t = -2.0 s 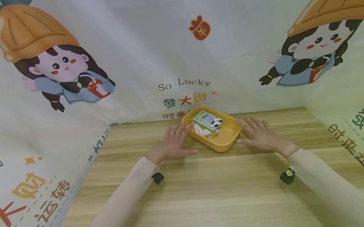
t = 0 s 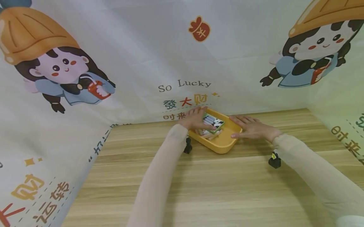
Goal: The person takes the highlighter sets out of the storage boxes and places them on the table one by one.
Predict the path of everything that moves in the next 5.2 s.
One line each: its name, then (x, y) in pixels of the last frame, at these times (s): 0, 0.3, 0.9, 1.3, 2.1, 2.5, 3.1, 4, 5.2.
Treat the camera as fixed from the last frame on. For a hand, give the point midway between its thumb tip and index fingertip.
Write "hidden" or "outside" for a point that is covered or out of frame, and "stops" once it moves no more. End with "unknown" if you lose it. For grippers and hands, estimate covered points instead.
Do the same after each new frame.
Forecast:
green panda highlighter box: (209, 122) (209, 122) (209, 122) (209, 122) (209, 122) (209, 121) (208, 120) (208, 122) (209, 135)

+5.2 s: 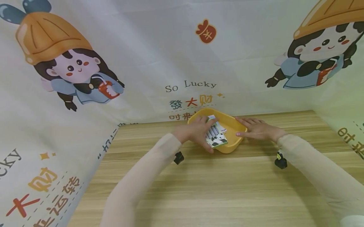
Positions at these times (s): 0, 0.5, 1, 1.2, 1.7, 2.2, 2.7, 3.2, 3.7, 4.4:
green panda highlighter box: (214, 134) (216, 143) (220, 148) (220, 149) (223, 155) (227, 162) (230, 167) (231, 173) (231, 178) hidden
left hand: (210, 133) (213, 142) (216, 147) (216, 148) (219, 153) (223, 161) (225, 166) (226, 172) (226, 176) unknown

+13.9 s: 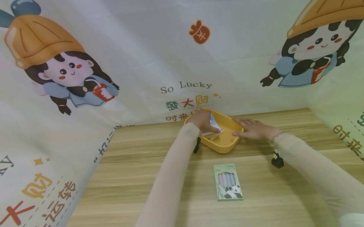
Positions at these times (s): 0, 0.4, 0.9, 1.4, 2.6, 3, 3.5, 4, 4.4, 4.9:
white and blue highlighter box: (207, 122) (206, 120) (206, 120) (206, 121) (203, 127) (203, 127) (200, 129) (199, 131) (199, 134) (198, 136)
left hand: (208, 123) (208, 120) (207, 120) (207, 121) (205, 125) (205, 125) (203, 126) (201, 129) (201, 131) (200, 134)

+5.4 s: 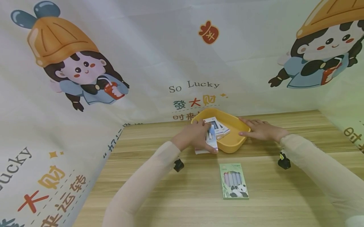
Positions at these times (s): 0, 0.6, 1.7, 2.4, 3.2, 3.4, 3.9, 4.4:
white and blue highlighter box: (205, 139) (207, 143) (206, 150) (206, 155) (207, 159) (207, 161) (207, 164) (208, 167)
left hand: (208, 136) (209, 139) (208, 146) (208, 150) (209, 154) (209, 156) (210, 158) (210, 162)

